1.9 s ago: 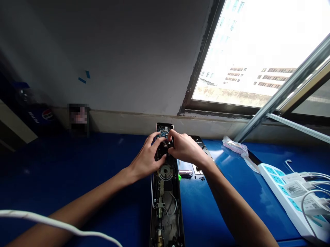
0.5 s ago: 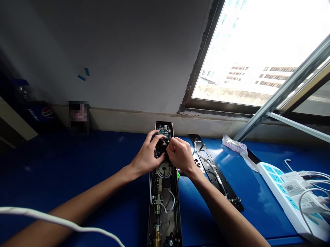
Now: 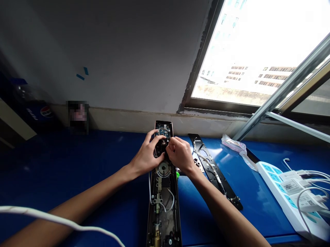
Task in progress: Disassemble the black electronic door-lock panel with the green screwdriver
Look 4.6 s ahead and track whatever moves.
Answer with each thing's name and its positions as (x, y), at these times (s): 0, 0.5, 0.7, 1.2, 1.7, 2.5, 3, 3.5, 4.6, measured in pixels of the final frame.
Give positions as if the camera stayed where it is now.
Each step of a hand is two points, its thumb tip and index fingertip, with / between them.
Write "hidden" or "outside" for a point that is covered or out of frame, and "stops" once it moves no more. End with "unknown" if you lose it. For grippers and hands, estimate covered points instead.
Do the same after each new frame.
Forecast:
green and black screwdriver: (178, 175) (178, 175) (178, 175) (178, 175) (178, 175) (178, 175) (185, 181) (178, 172) (181, 131)
thin battery wire with white connector: (168, 143) (178, 140) (177, 149) (178, 160) (178, 160) hidden hidden hidden hidden
left hand: (164, 152)/(166, 138) (164, 153)/(166, 139) (164, 153)/(167, 139) (163, 153)/(163, 131) (163, 153)/(163, 128) (167, 154)/(171, 151) (167, 154)/(172, 152) (171, 165)/(182, 162) (166, 149)/(161, 123)
right hand: (162, 145)/(165, 144) (178, 142)/(179, 147) (178, 141)/(178, 141) (163, 141)/(162, 139) (164, 135)/(166, 138) (179, 174)/(175, 171) (173, 163)/(173, 162) (175, 150)/(180, 151) (178, 128)/(183, 121)

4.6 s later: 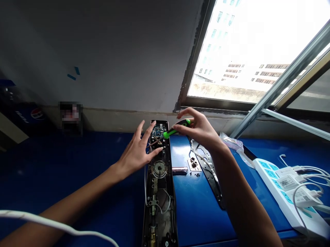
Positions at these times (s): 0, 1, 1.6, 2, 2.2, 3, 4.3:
green and black screwdriver: (174, 130) (183, 136) (187, 134) (186, 136) (187, 136) (188, 139) (187, 146)
left hand: (162, 149)/(156, 123) (166, 167)/(171, 140) (166, 166)/(171, 157) (166, 166)/(170, 159) stops
right hand: (172, 128)/(178, 120) (176, 134)/(182, 123) (176, 132)/(186, 124) (175, 134)/(183, 126) (173, 134)/(184, 127) (171, 129)/(185, 136) (181, 149)/(170, 137)

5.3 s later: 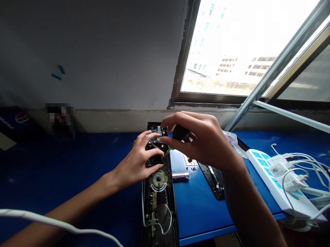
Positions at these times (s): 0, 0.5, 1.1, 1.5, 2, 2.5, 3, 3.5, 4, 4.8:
green and black screwdriver: (178, 135) (177, 136) (179, 134) (178, 135) (180, 131) (207, 134) (215, 135) (209, 133) (169, 124) (158, 131)
left hand: (160, 164)/(163, 157) (161, 164)/(163, 157) (161, 164)/(163, 157) (161, 162)/(164, 155) (163, 160)/(164, 159) (180, 160)/(178, 165) (182, 162)/(184, 167) (179, 158)/(181, 159) (146, 160)/(153, 156) (148, 168)/(156, 161)
right hand: (170, 139)/(161, 129) (173, 143)/(160, 126) (172, 138)/(163, 128) (173, 140)/(161, 126) (180, 136)/(168, 123) (206, 136)/(193, 124) (214, 139)/(200, 129) (206, 139)/(194, 126) (168, 129)/(158, 108) (154, 135)/(145, 120)

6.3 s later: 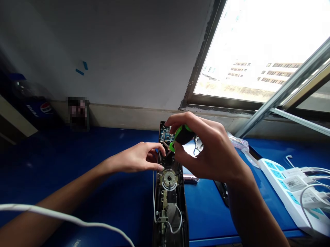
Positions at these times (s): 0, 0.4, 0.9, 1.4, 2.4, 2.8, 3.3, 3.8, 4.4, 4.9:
green and black screwdriver: (180, 138) (180, 138) (180, 137) (180, 137) (180, 137) (180, 135) (181, 136) (180, 137) (197, 128) (217, 127)
left hand: (166, 171)/(166, 158) (167, 170)/(166, 159) (163, 169)/(166, 156) (162, 167)/(166, 156) (161, 167)/(165, 157) (161, 167)/(166, 156) (161, 168)/(166, 155) (161, 167)/(165, 156) (168, 165)/(165, 164) (170, 160)/(174, 163)
right hand: (176, 144)/(167, 128) (173, 144)/(166, 127) (174, 141)/(166, 129) (177, 143)/(168, 128) (174, 143)/(167, 126) (174, 141)/(168, 123) (176, 143)/(167, 125) (174, 146)/(167, 125) (190, 138)/(193, 116) (209, 135)/(206, 115)

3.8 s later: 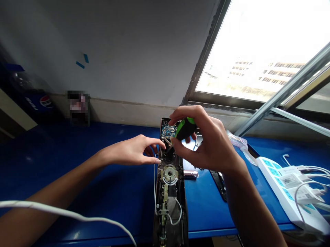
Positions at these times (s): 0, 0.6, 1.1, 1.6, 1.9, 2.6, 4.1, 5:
green and black screwdriver: (183, 132) (201, 123) (220, 122) (226, 137) (231, 138) (228, 117) (199, 119) (204, 121)
left hand: (162, 162)/(166, 152) (170, 160)/(166, 159) (171, 155)/(175, 159) (189, 155)/(192, 159) (192, 157)/(193, 161) (181, 143)/(184, 139) (173, 152)/(177, 141) (170, 152)/(179, 139)
right hand: (177, 141)/(171, 120) (193, 133)/(198, 110) (211, 131)/(210, 110) (222, 140)/(213, 128) (228, 141)/(218, 128) (221, 123)/(220, 105) (188, 122)/(189, 117) (196, 124)/(192, 112)

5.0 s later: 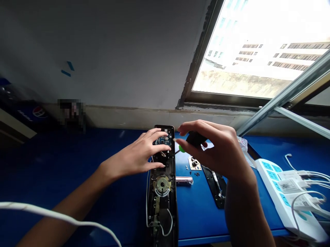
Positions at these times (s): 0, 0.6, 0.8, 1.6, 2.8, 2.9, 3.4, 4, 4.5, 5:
green and black screwdriver: (191, 142) (192, 141) (191, 142) (193, 141) (225, 142) (225, 142) (231, 143) (229, 144) (224, 143) (182, 129)
left hand: (162, 164)/(171, 150) (163, 164)/(171, 151) (162, 163)/(171, 151) (165, 164)/(172, 152) (186, 157)/(186, 163) (188, 157)/(186, 163) (187, 159)/(188, 165) (184, 162)/(187, 167) (188, 158)/(190, 160) (151, 151)/(155, 149)
right hand: (184, 143)/(178, 132) (182, 145)/(179, 132) (185, 146)/(178, 130) (183, 148)/(180, 130) (218, 143)/(212, 131) (218, 144)/(213, 132) (225, 145)/(218, 133) (222, 146)/(216, 134) (217, 146)/(210, 133) (176, 134)/(173, 115)

